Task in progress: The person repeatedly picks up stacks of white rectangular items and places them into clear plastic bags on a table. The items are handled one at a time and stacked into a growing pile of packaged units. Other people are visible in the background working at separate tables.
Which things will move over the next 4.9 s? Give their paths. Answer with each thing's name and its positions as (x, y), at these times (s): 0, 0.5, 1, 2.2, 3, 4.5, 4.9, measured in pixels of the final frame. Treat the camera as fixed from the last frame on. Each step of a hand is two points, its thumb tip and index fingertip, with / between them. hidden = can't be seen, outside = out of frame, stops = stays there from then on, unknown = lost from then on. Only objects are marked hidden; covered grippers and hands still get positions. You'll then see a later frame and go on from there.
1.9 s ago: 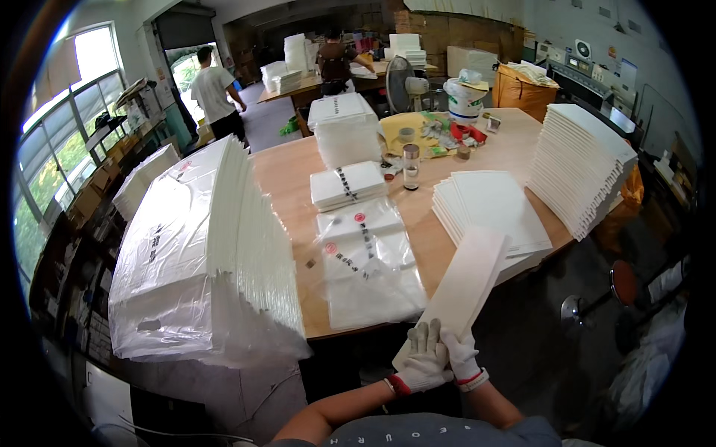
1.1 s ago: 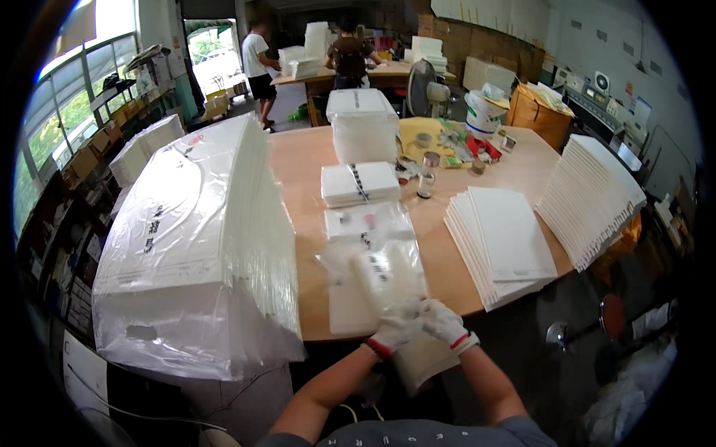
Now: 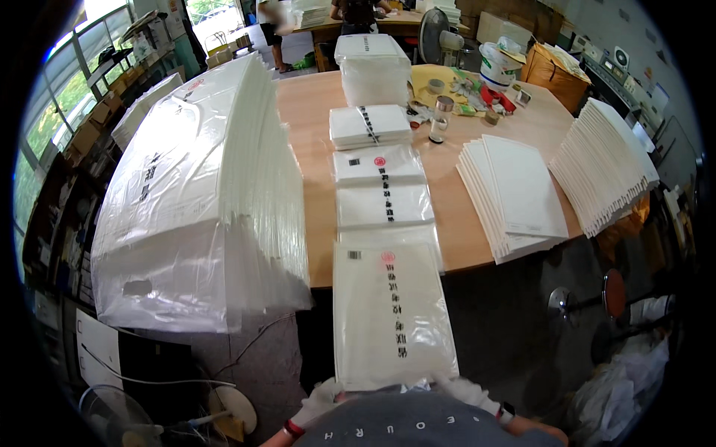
white paper pad: (393, 318) (403, 289) (149, 105) (165, 138) stops
clear printed plastic bag: (393, 318) (403, 295) (143, 129) (157, 155) stops
white paper pad: (524, 184) (524, 184) (524, 184) (524, 184) (524, 184) (431, 263) (390, 250)
left hand: (351, 392)/(349, 384) (397, 352)/(399, 350) (59, 246)/(55, 233) (366, 204)/(366, 205) (383, 221)/(376, 200) (418, 220)/(419, 204) (394, 254)/(397, 240)
right hand: (439, 391)/(432, 383) (438, 332)/(430, 325) (223, 128)/(214, 154) (400, 244)/(406, 243) (492, 225)/(500, 206) (452, 295)/(455, 283) (425, 232)/(435, 223)

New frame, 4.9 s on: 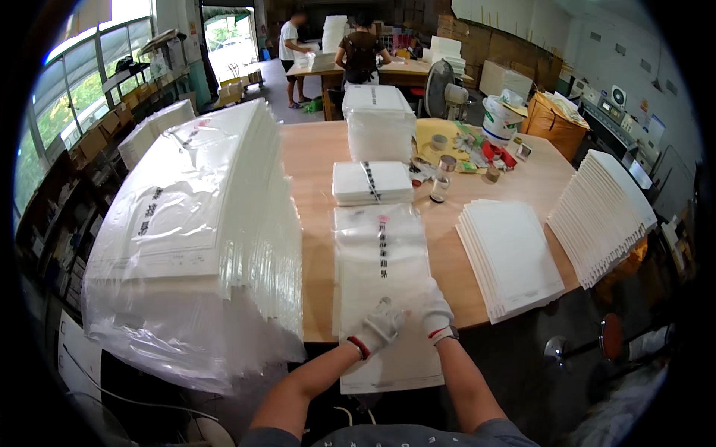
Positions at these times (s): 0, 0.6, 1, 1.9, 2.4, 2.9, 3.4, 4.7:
white paper pad: (387, 313) (385, 357) (383, 363) (358, 275) (175, 186) stops
clear printed plastic bag: (383, 266) (385, 306) (383, 353) (356, 307) (165, 205) stops
clear printed plastic bag: hidden (378, 223) (378, 223) (378, 223) (378, 223) (386, 267) (390, 264) (394, 278)
left hand: (391, 319)/(395, 306) (342, 352)/(331, 342) (338, 402)/(332, 397) outside/(307, 436) (118, 330)/(124, 321) (388, 310)/(383, 304) (376, 278)/(376, 281) (450, 339)/(456, 331)
right hand: (424, 297)/(434, 289) (428, 355)/(442, 327) (428, 399)/(440, 375) (409, 348)/(409, 333) (248, 354)/(239, 330) (385, 391)/(378, 389) (397, 303)/(394, 298) (507, 297)/(512, 294)

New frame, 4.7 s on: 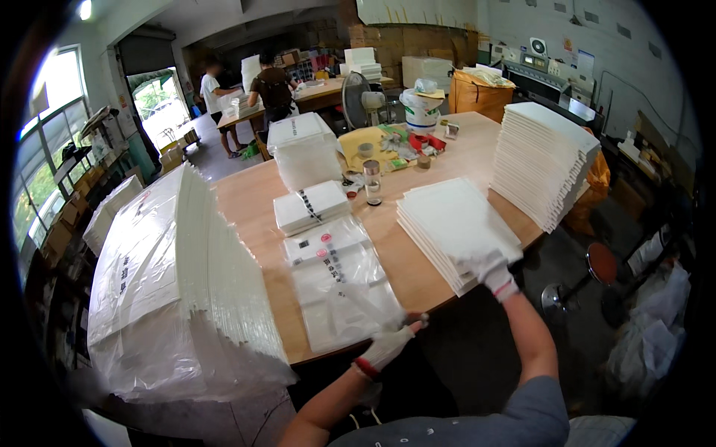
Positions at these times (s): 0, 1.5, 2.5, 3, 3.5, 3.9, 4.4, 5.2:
white paper pad: (463, 223) (359, 324) (362, 363) (350, 365) (144, 222) (132, 254) stops
clear printed plastic bag: (341, 285) (339, 284) (362, 363) (351, 369) (154, 270) (128, 270) stops
left hand: (414, 323)/(418, 314) (368, 318)/(369, 301) (345, 433)/(337, 433) (356, 409)/(354, 405) unknown
right hand: (459, 268)/(464, 263) (389, 297)/(393, 283) (437, 414)/(428, 396) (449, 374)/(444, 371) (269, 290)/(248, 263) (212, 346)/(200, 332) (388, 386)/(385, 386) (353, 308)/(355, 310)

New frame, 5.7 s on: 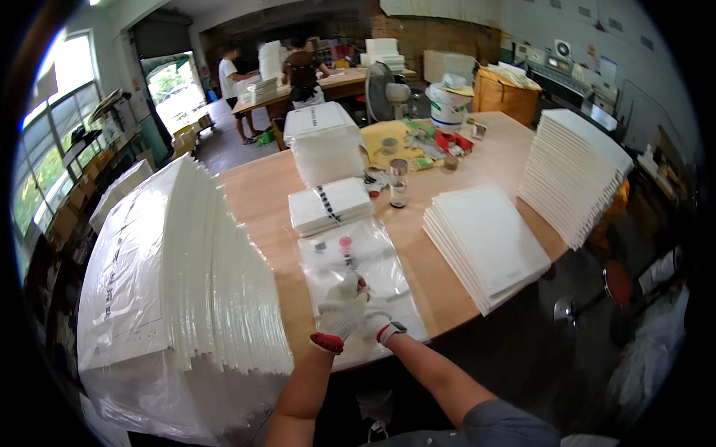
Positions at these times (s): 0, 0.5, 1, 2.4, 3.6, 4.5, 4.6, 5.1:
white paper pad: (494, 237) (491, 237) (477, 302) (385, 326) (384, 391) (145, 316) (68, 286) (125, 272)
clear printed plastic bag: (352, 279) (332, 300) (345, 301) (334, 292) (386, 389) (171, 356) (92, 328) (126, 293)
left hand: (364, 289)/(359, 287) (346, 332)/(334, 312) (441, 336)/(448, 332) (402, 318)/(404, 305) outside outside unknown
right hand: (355, 311)/(352, 302) (480, 286)/(487, 257) (470, 340)/(465, 331) (405, 324)/(412, 306) (455, 437)/(449, 428) (329, 339)/(310, 321) (228, 311)/(203, 276) (245, 210)/(235, 186)

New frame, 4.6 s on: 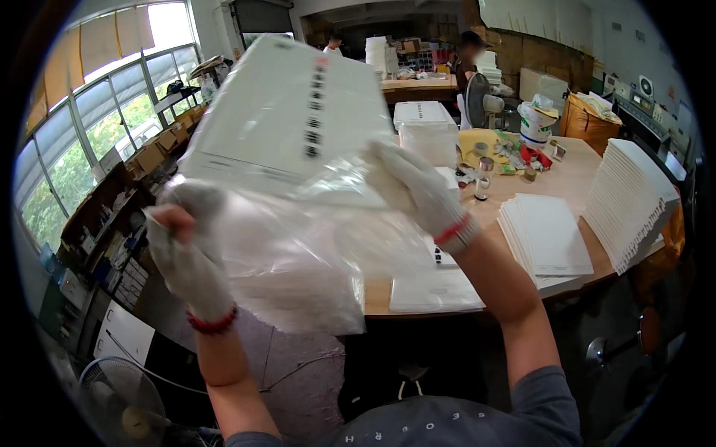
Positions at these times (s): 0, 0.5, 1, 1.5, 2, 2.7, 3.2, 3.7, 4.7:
white paper pad: (296, 123) (271, 169) (272, 168) (265, 162) stops
clear printed plastic bag: (293, 156) (265, 184) (265, 187) (257, 172) stops
white paper pad: (553, 234) (553, 234) (553, 234) (553, 234) (553, 234) (553, 234) (553, 234) (552, 234) (509, 300)
clear printed plastic bag: (436, 268) (436, 268) (436, 268) (436, 268) (437, 242) (437, 241) (434, 240) (434, 237) (435, 254)
left hand: (180, 220)/(191, 220) (158, 217)/(167, 205) (193, 184)/(209, 174) (238, 299)/(233, 282) (436, 290)/(431, 285) (435, 272)/(432, 272) (439, 242)/(442, 236) (435, 266)/(432, 243) (481, 355)/(488, 319)
right hand: (389, 180)/(375, 162) (389, 147)/(381, 133) (329, 165)/(330, 145) (322, 320)/(309, 300) (428, 366)/(424, 365) (439, 289)/(434, 289) (434, 273)/(433, 265) (517, 279)/(524, 261) (514, 326)/(505, 318)

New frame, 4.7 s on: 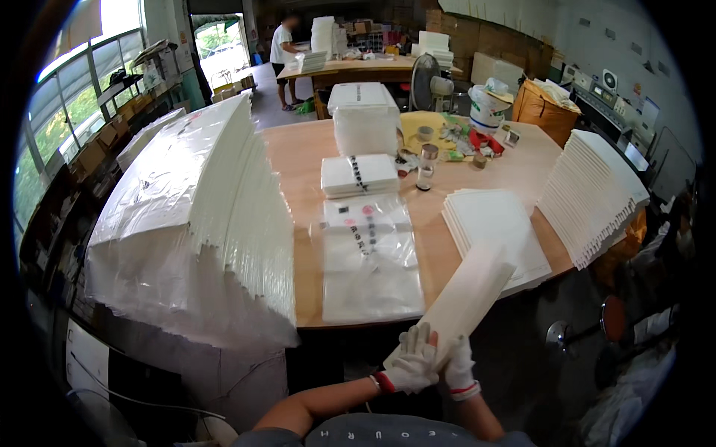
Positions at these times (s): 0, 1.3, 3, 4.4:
white paper pad: (456, 307) (376, 338) (151, 177) (151, 177)
clear printed plastic bag: (367, 260) (373, 291) (143, 191) (143, 191)
clear printed plastic bag: hidden (363, 209) (363, 209) (368, 249)
left hand: (428, 368)/(433, 332) (328, 336)/(323, 332) (252, 338)/(255, 336) (375, 252)/(372, 235)
right hand: (463, 336)/(453, 325) (420, 339)/(428, 311) (286, 378)/(284, 375) (360, 288)/(364, 284)

